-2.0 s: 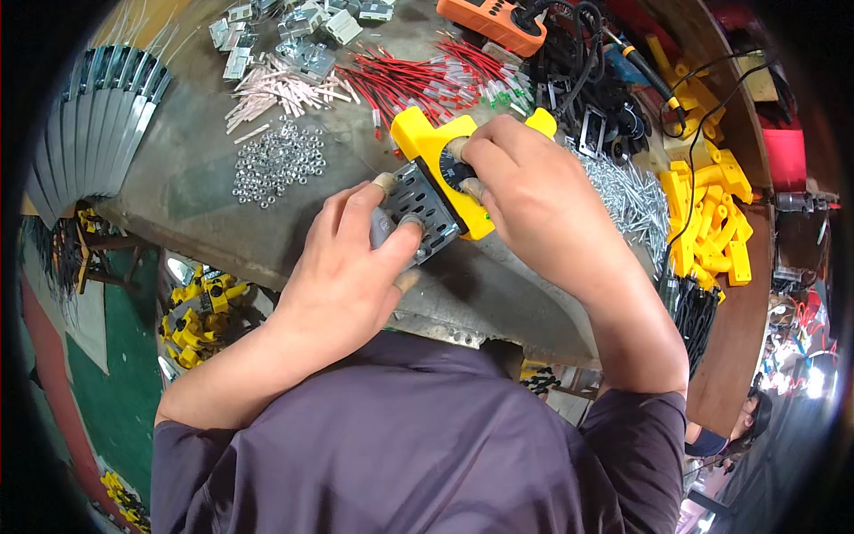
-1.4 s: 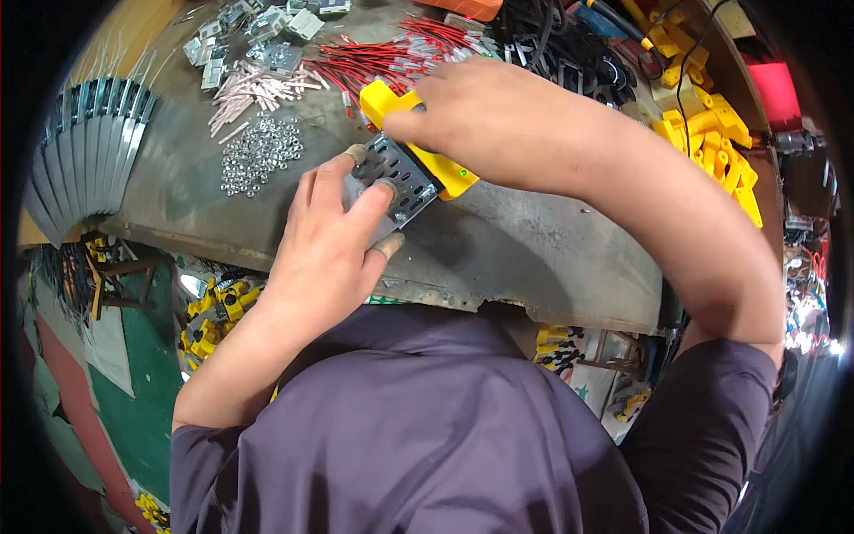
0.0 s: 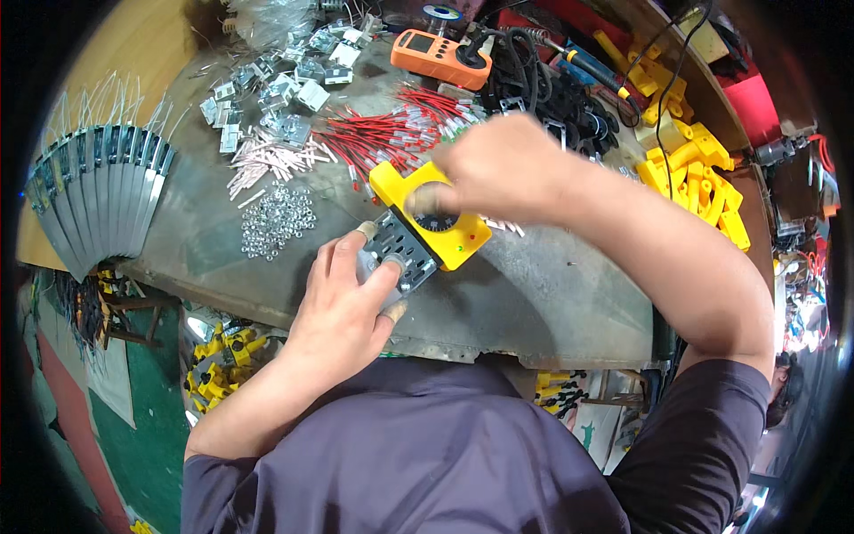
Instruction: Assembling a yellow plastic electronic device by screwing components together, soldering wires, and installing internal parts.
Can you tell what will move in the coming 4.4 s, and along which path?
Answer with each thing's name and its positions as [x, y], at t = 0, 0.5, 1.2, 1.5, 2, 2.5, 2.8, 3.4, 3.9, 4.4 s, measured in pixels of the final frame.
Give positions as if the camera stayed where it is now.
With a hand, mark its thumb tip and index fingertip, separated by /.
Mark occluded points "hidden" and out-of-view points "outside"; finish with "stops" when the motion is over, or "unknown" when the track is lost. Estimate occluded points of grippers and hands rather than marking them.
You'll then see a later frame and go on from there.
yellow pipe welder with black dial: [427, 220] [441, 229] [495, 321] [495, 321] [495, 321] [495, 321] [495, 321] [494, 317] [494, 316] [245, 376]
green dot sticker sheet: hidden hidden [409, 366] [409, 366] [392, 359] [405, 354] [399, 370] [404, 357] stops
left hand: [388, 310]/[390, 270] [383, 309]/[387, 263] [369, 347]/[390, 309] [361, 377]/[354, 343] [400, 367]/[367, 303] [392, 365]/[355, 303] [391, 363]/[386, 323] [410, 338]/[427, 289] [408, 338]/[434, 287] [182, 413]/[170, 302]
right hand: [438, 186]/[468, 157] [596, 40]/[590, 23] [578, 267]/[587, 255] [554, 322]/[559, 307] [426, 370]/[422, 358] [466, 373]/[455, 348] [545, 308]/[551, 258] [538, 292]/[553, 268] [629, 316]/[635, 279] [650, 297]/[663, 251]

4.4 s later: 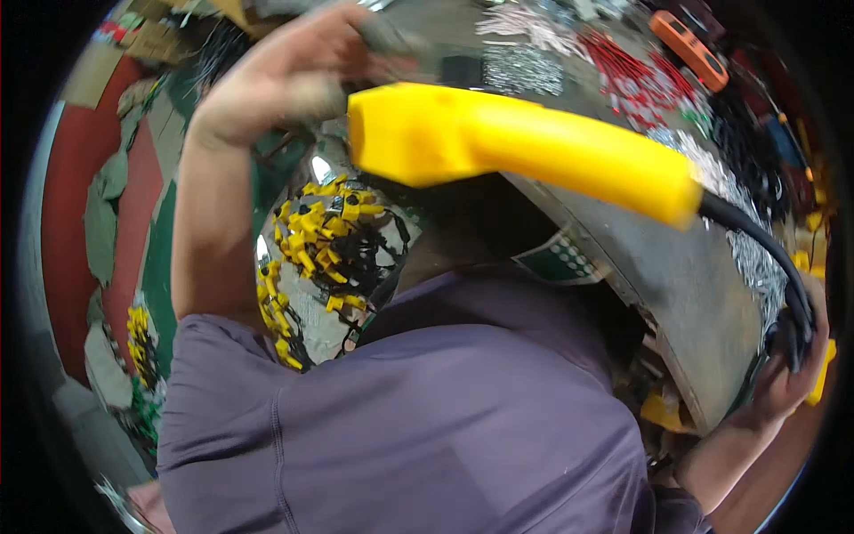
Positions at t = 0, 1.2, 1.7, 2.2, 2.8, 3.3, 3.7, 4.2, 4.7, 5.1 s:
yellow pipe welder with black dial: [447, 136] [299, 214] hidden hidden hidden hidden hidden hidden hidden hidden
metal heating plate with white leads: hidden hidden hidden outside [492, 16] [595, 207] [601, 208] [619, 207] [620, 216] [620, 229]
black rectangular plastic frame: hidden hidden hidden hidden hidden [735, 159] [726, 261] [704, 282] [674, 281] [659, 256]
left hand: [349, 115]/[414, 34] [290, 257]/[300, 250] [341, 251]/[339, 237] outside [474, 65]/[478, 20] [575, 241]/[612, 208] [580, 237]/[621, 198] [597, 236]/[642, 191] [596, 237]/[645, 191] [617, 289]/[675, 220]
right hand: [784, 325]/[806, 289] [571, 179]/[566, 121] [534, 211]/[513, 139] [429, 256]/[357, 217] [734, 185]/[739, 174] [735, 150]/[735, 154] [735, 271]/[737, 257] [695, 308]/[723, 277] [659, 323]/[706, 264] [648, 306]/[679, 259]

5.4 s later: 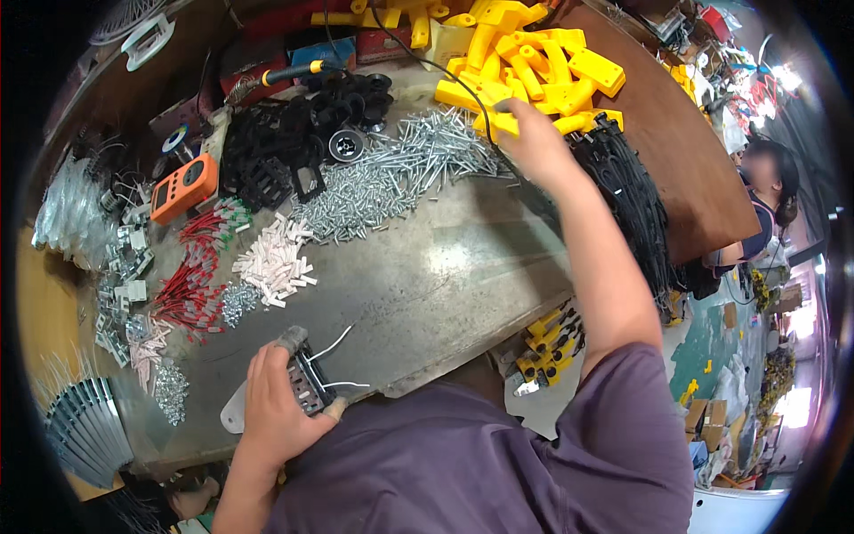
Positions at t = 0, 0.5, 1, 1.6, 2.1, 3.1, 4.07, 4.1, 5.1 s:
yellow housing half with dial hole: [507, 120] [525, 92] [268, 373] [223, 381] [238, 386] [243, 401] [265, 368] [262, 370] [284, 369]
yellow housing half with screw holes: [504, 123] [516, 94] [257, 340] [535, 128] [535, 128] [535, 128] [535, 128] [535, 128] hidden
long metal screws: hidden hidden hidden hidden [494, 155] [437, 231] [284, 386] [282, 390] [230, 364]
left hand: [327, 402]/[295, 339] [342, 411]/[269, 330] [316, 379]/[251, 318] [244, 441]/[213, 363] [264, 439]/[236, 368] [261, 432]/[250, 377] [248, 369]/[264, 339] [247, 373]/[263, 341] [282, 370]/[228, 327]
right hand: [499, 141]/[492, 111] [535, 95]/[542, 57] [385, 377]/[377, 325] [514, 168]/[511, 156] [492, 167]/[486, 149] [465, 232]/[455, 222] [298, 388]/[291, 312] [296, 391]/[290, 323] [315, 418]/[306, 328]

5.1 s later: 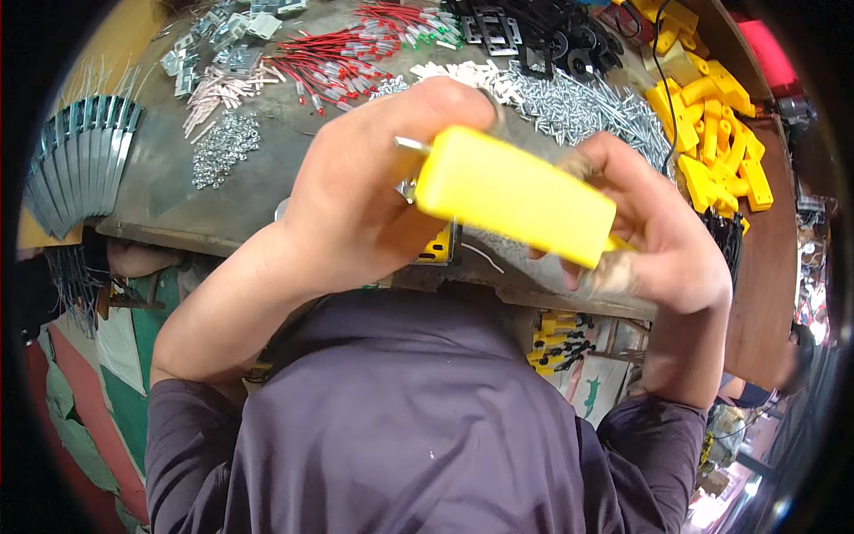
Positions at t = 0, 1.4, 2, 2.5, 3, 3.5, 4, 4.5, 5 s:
metal heating plate with white leads: [286, 214] [378, 223] [387, 227] [364, 235] [354, 237] [350, 245] [358, 240] [340, 240] [340, 240]
black rectangular plastic frame: [454, 244] [460, 229] [456, 237] [422, 242] [412, 243] [404, 251] [434, 241] [419, 242] [419, 242]
yellow housing half with dial hole: [514, 198] [504, 236] [494, 233] [459, 231] [449, 234] [444, 240] [473, 239] [462, 243] [462, 243]
dark green electric screwdriver: [677, 257] [677, 257] [677, 257] [675, 248] [718, 249] [624, 210] stops
left hand: [465, 198]/[477, 103] [442, 271]/[465, 166] [444, 282]/[476, 172] [420, 291]/[442, 187] [410, 289]/[431, 187] [407, 292]/[425, 193] [411, 268]/[411, 171] [253, 127]/[232, 89] [265, 139]/[267, 98]
right hand: [598, 278]/[554, 179] [558, 262]/[547, 203] [546, 257]/[545, 202] [671, 272]/[696, 257] [735, 273]/[724, 222] [667, 202]/[640, 187] stops

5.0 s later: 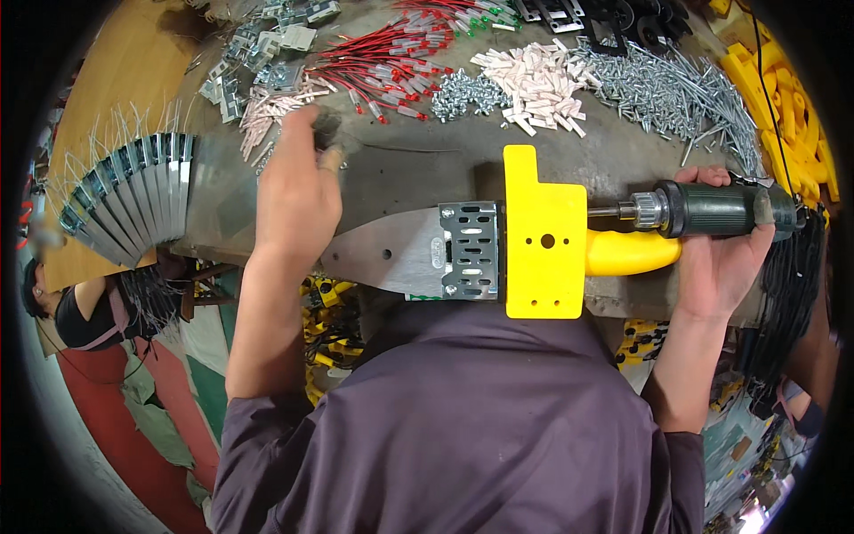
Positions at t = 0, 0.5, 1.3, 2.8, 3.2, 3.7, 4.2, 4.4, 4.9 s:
metal heating plate with white leads: [420, 251] [420, 251] [431, 260] [412, 239] [408, 230] stops
black rectangular plastic frame: [502, 251] [502, 251] [501, 257] [484, 235] [474, 243] [479, 207] [480, 217] [481, 218] [470, 236]
yellow housing half with dial hole: [548, 248] [548, 248] [547, 253] [531, 226] [524, 231] [530, 223] [529, 224] [530, 225] [522, 221]
dark green electric screwdriver: [714, 210] [719, 214] [709, 215] [748, 265] [712, 281] [701, 273] [704, 274] [702, 273] [708, 275]
small steel nut: [328, 144] [341, 167] [455, 215] hidden hidden hidden hidden hidden hidden
small steel nut: hidden hidden hidden [311, 177] [471, 278] [462, 281] [453, 285] [470, 282] hidden
left hand: [327, 156]/[318, 115] [333, 180]/[337, 145] [466, 221]/[469, 160] [315, 185]/[308, 153] [456, 287]/[458, 254] [456, 289]/[488, 266] [449, 288]/[472, 258] [458, 287]/[471, 270] [460, 283]/[468, 267]
right hand: [764, 205]/[732, 180] [765, 210]/[733, 181] [759, 210]/[727, 185] [806, 269]/[782, 233] [767, 275]/[737, 254] [755, 268]/[728, 245] [751, 270]/[727, 245] [752, 270]/[728, 244] [758, 262]/[729, 244]

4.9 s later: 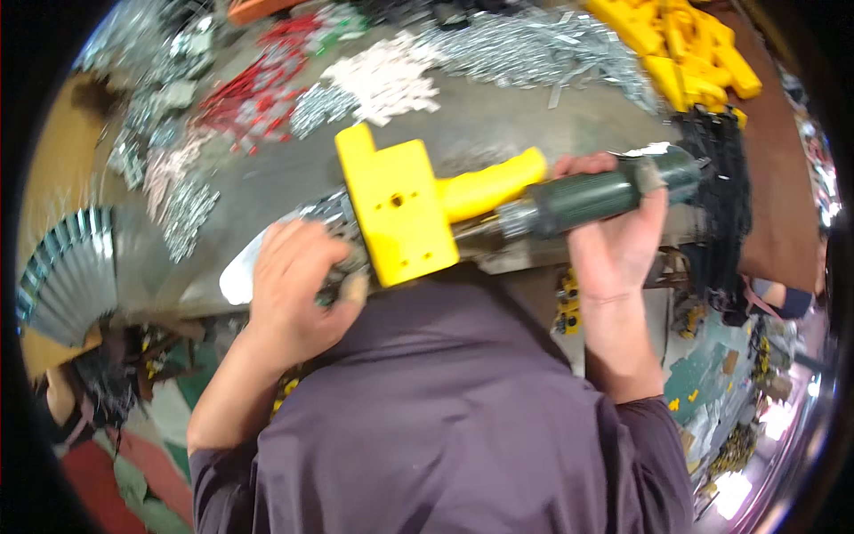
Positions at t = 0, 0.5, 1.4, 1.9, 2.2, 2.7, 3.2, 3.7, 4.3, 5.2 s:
metal heating plate with white leads: [296, 246] [278, 238] [264, 270] [262, 273] [262, 271] [251, 275] [270, 265] [306, 254] [328, 265] [333, 260]
black rectangular plastic frame: [359, 238] [316, 223] [363, 226] hidden hidden hidden hidden [373, 235] [390, 242] [394, 237]
yellow housing half with dial hole: [404, 210] [352, 162] [412, 234] [417, 242] [419, 242] [405, 231] [405, 224] [411, 225] [424, 237] [429, 227]
dark green electric screwdriver: [600, 195] [660, 157] [656, 173] [656, 173] [656, 173] [656, 173] [656, 173] [656, 173] [656, 173] hidden
indicator light with red wires: hidden hidden hidden hidden hidden hidden [322, 38] [383, 35] [389, 204] [358, 193]
left hand: [352, 281]/[346, 261] [250, 236]/[225, 196] [350, 208]/[322, 150] [347, 217]/[329, 150] [347, 211]/[332, 154] [350, 219]/[333, 165] [366, 258]/[352, 211] [320, 270]/[284, 199] [338, 306]/[288, 206] [340, 304]/[286, 213]
right hand: [658, 167]/[618, 161] [659, 178]/[681, 158] [412, 188]/[374, 160] [410, 208]/[375, 183] [418, 216]/[380, 191] [538, 290]/[523, 251] [333, 32]/[333, 18] [378, 56]/[378, 40] [393, 189]/[372, 178] [279, 133]/[262, 112]

